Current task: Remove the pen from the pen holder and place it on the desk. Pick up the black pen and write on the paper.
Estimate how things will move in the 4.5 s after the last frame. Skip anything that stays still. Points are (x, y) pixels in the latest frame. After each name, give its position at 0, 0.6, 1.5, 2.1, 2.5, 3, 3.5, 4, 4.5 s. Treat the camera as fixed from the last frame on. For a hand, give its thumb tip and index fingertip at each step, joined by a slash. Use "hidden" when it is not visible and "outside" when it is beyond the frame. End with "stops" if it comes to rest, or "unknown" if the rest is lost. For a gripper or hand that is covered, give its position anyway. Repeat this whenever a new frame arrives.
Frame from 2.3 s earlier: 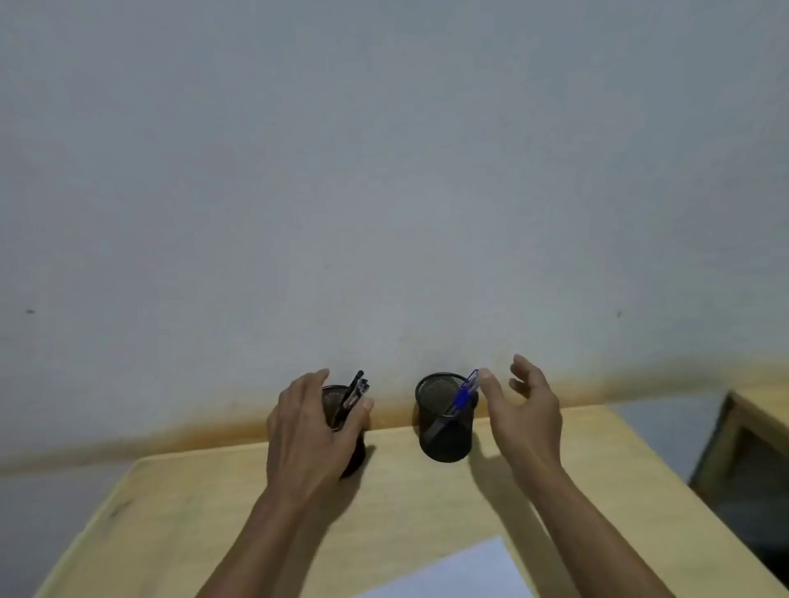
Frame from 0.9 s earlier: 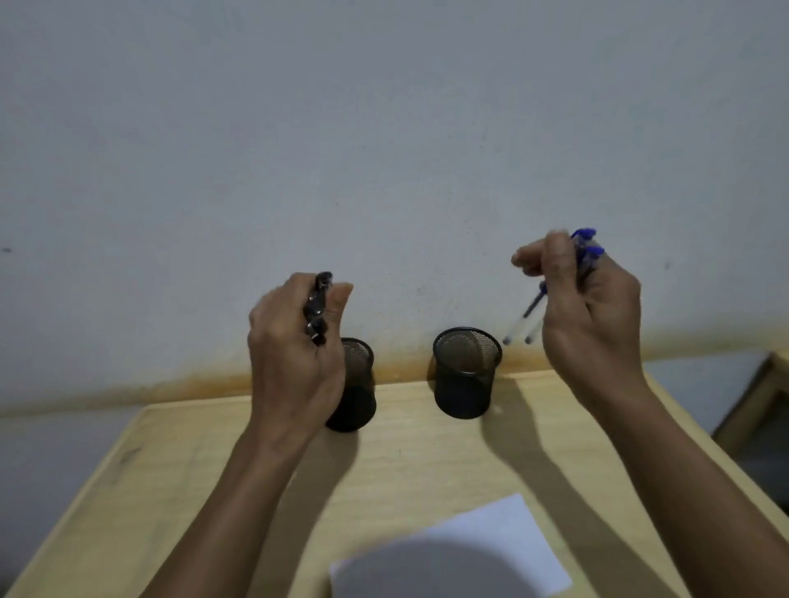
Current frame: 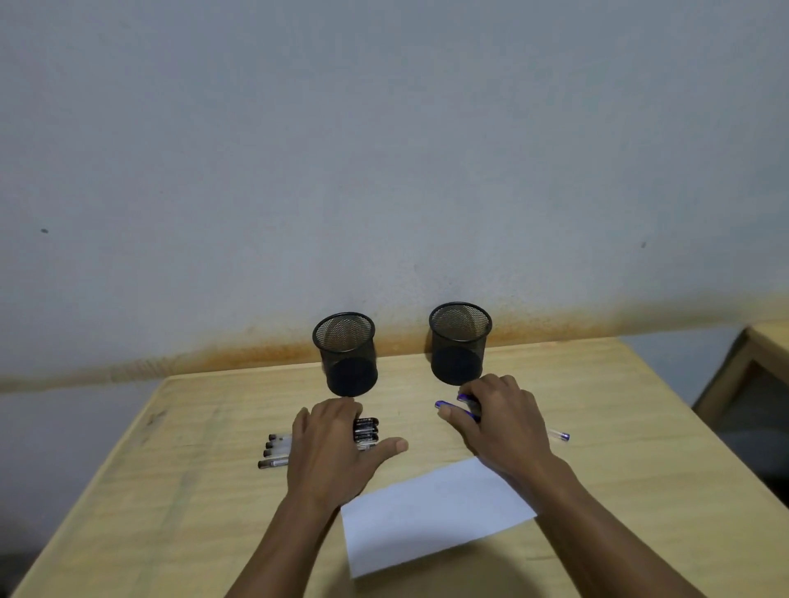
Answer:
black gel pen: (316, 456) (324, 469) (301, 470) (414, 511) (494, 502) (585, 414) (522, 462) (479, 464) (397, 485)
clear pen cap with black clip: hidden (357, 465) (357, 493) (357, 514) (412, 524) (278, 475) (271, 487) stops
left hand: (405, 436)/(365, 421) (320, 475)/(285, 425) (307, 537)/(290, 518) (349, 548)/(343, 500) (411, 527)/(411, 517) (281, 485)/(277, 481) (270, 497)/(268, 491) (338, 530)/(327, 484) (359, 562)/(342, 507)
right hand: (441, 407)/(462, 402) (466, 431)/(473, 397) (323, 460)/(316, 450) (400, 487)/(404, 492) (459, 482)/(455, 491) (540, 395)/(541, 408) (495, 443)/(491, 453) (455, 441)/(457, 446) (362, 496)/(362, 486)

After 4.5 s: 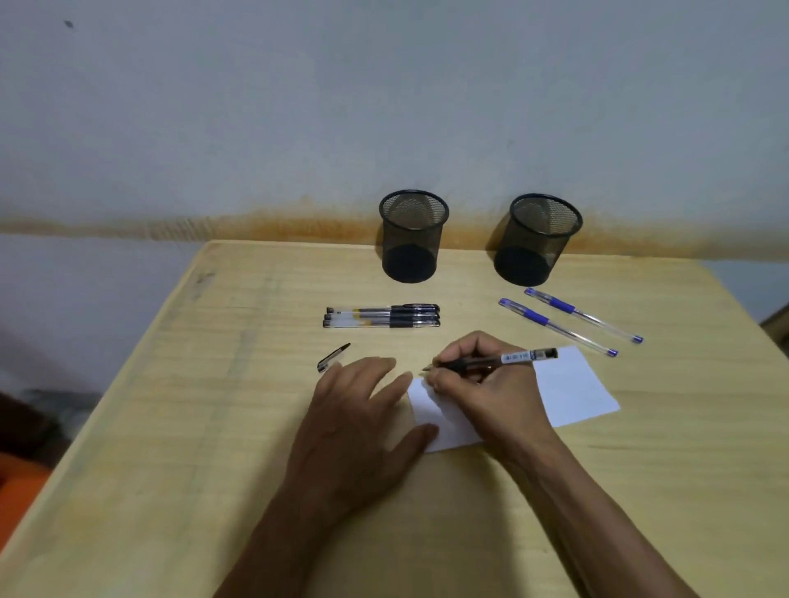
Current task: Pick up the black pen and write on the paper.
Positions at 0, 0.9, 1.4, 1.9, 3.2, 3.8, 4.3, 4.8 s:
black gel pen: (489, 361) (477, 374) (480, 374) (484, 371) (506, 366) (529, 369) (541, 347) (561, 333)
clear pen cap with black clip: (333, 358) (333, 358) (333, 358) (333, 358) (333, 358) (332, 354) (331, 349) (421, 349)
left hand: (428, 428)/(405, 381) (426, 436)/(405, 382) (427, 436)/(405, 383) (427, 435)/(405, 383) (427, 436)/(402, 381) (343, 373)/(332, 356) (321, 358)/(319, 362) (395, 363)/(416, 353)
right hand: (434, 372)/(439, 362) (420, 380)/(435, 380) (422, 379)/(440, 384) (427, 378)/(443, 383) (447, 369)/(459, 372) (460, 351)/(470, 350) (469, 329)/(475, 321) (500, 320)/(494, 323)

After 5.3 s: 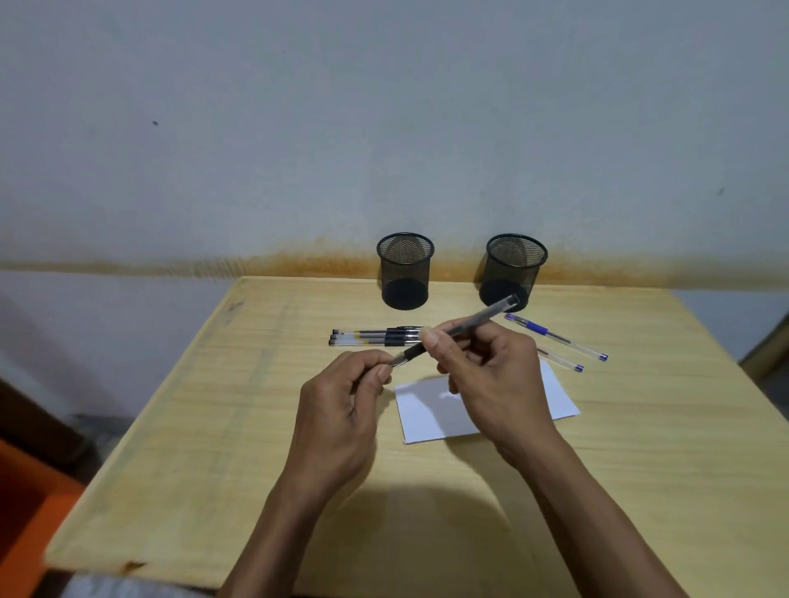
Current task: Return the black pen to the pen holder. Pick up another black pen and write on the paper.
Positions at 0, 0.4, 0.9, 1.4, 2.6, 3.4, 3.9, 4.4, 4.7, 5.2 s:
black gel pen: (456, 330) (481, 317) outside outside hidden hidden hidden hidden hidden hidden
black gel pen: (377, 343) (377, 343) (377, 343) (377, 343) (377, 343) (377, 343) (374, 341) (368, 327) (433, 329) (644, 325)
clear pen cap with black clip: (394, 363) (425, 359) (683, 422) hidden hidden hidden hidden hidden hidden hidden
clear pen cap with black clip: hidden hidden hidden hidden hidden hidden hidden hidden (390, 367) (395, 389)
left hand: (379, 365)/(395, 359) (411, 362)/(425, 350) (653, 425)/(665, 407) outside/(776, 506) outside (416, 378)/(410, 356) (356, 377)/(344, 366) (351, 381)/(341, 371) (397, 380)/(398, 350) (390, 391)/(400, 399)
right hand: (427, 330)/(429, 333) (462, 320)/(453, 339) outside/(778, 404) outside outside (509, 361)/(506, 358) (390, 349)/(384, 337) (384, 335)/(373, 314) (411, 331)/(415, 336) (607, 319)/(609, 320)

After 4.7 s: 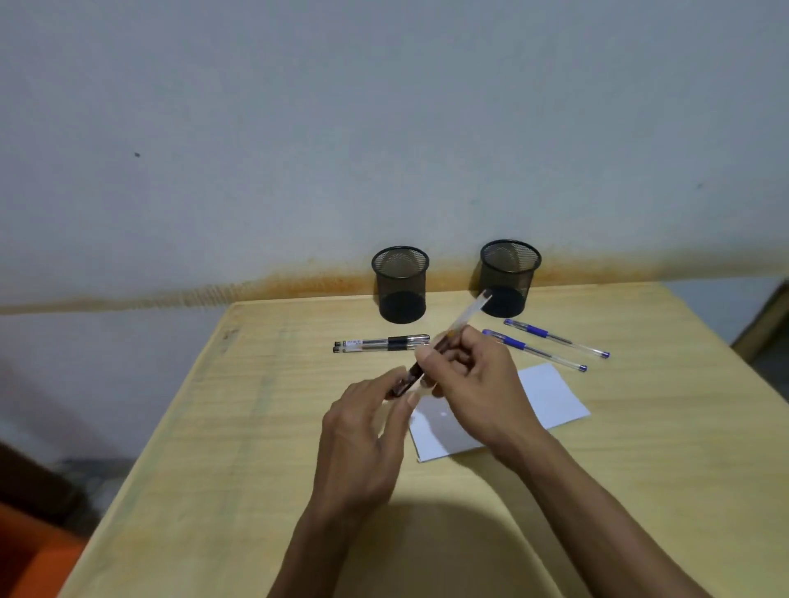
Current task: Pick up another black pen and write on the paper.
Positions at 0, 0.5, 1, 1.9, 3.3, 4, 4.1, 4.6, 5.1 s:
black gel pen: (441, 344) (671, 324) (575, 347) (467, 376) (456, 388) (460, 388) (459, 390) (461, 389) (481, 377)
clear pen cap with black clip: (402, 386) (409, 408) (354, 381) (347, 378) stops
left hand: (409, 399)/(407, 368) (403, 411)/(415, 419) (349, 376)/(347, 380) (432, 451)/(407, 404) (415, 447)/(401, 408) (416, 446)/(402, 407) stops
right hand: (419, 348)/(424, 352) (612, 320)/(614, 321) (536, 353)/(535, 352) (421, 393)/(427, 384) (415, 401)/(430, 403) (420, 400)/(435, 404) (421, 400)/(436, 405) (422, 400)/(437, 405) (439, 381)/(448, 383)

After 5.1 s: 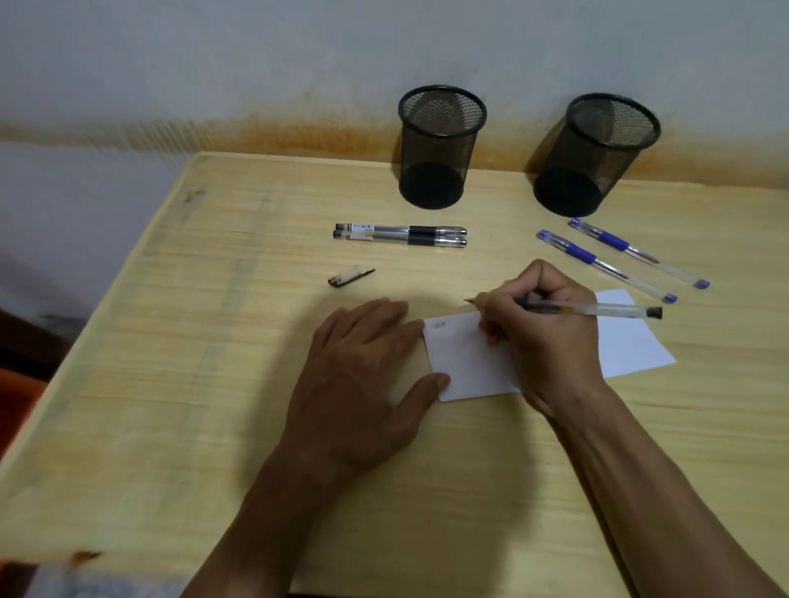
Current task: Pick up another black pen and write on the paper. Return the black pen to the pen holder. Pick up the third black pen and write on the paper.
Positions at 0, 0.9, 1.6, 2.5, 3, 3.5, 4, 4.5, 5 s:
black gel pen: (565, 307) (578, 300) (578, 294) (509, 243) (516, 55) (469, 116) (456, 130) stops
black gel pen: (399, 239) (399, 239) (399, 239) (399, 239) (399, 239) (399, 239) (399, 239) (404, 253) (499, 209)
clear pen cap with black clip: (350, 276) (430, 292) (475, 337) (541, 106) (571, 1) (503, 74) (493, 91) stops
clear pen cap with black clip: (451, 242) (451, 242) (451, 242) (451, 242) (451, 242) (451, 242) (451, 242) (456, 260) (462, 288)
left hand: (437, 372)/(418, 324) (413, 297)/(427, 289) (462, 340)/(483, 327) (496, 254)/(495, 208) (468, 113)/(400, 77) (460, 119)/(407, 80) (460, 120)/(407, 83) (372, 127)/(343, 115) (425, 268)/(423, 255)
right hand: (480, 296)/(495, 302) (545, 302)/(544, 270) (559, 301)/(550, 319) (513, 250)/(518, 232) (538, 3)/(539, 42) (485, 79)/(490, 91) (503, 151)/(499, 148) (416, 237)/(417, 233) (482, 239)/(472, 220)

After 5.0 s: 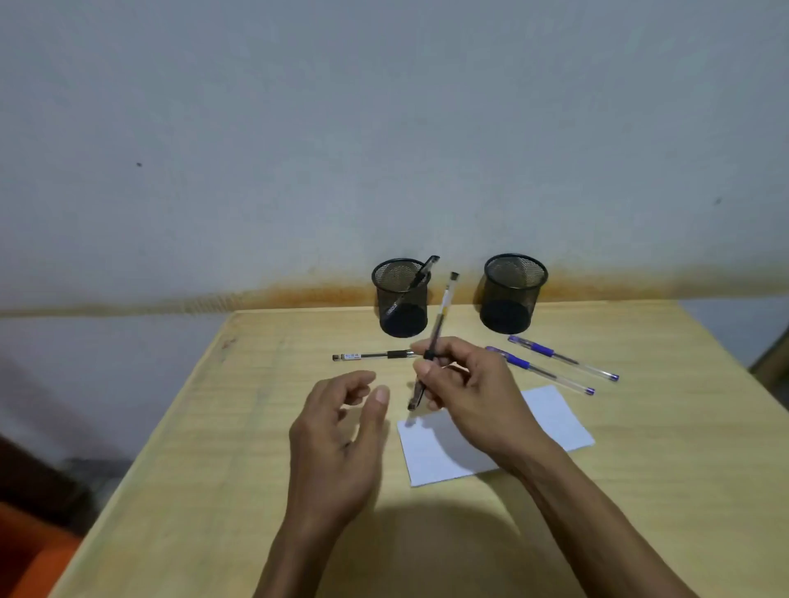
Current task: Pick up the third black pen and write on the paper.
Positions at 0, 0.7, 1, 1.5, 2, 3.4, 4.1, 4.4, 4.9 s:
black gel pen: (434, 340) (645, 334) (550, 383) (537, 398) (502, 400) (490, 417) (494, 418) stops
clear pen cap with black clip: (415, 397) (367, 428) (355, 391) stops
left hand: (379, 385)/(379, 377) (360, 433)/(370, 434) (346, 396)/(350, 400) (363, 385)/(355, 391) (419, 466)/(402, 429) stops
right hand: (418, 363)/(411, 351) (608, 326)/(596, 344) (522, 382)/(509, 403) (510, 399)/(498, 417) (441, 415)/(449, 401) (431, 420)/(447, 425) (434, 419)/(452, 426) (435, 419)/(453, 425) (441, 417)/(457, 423)

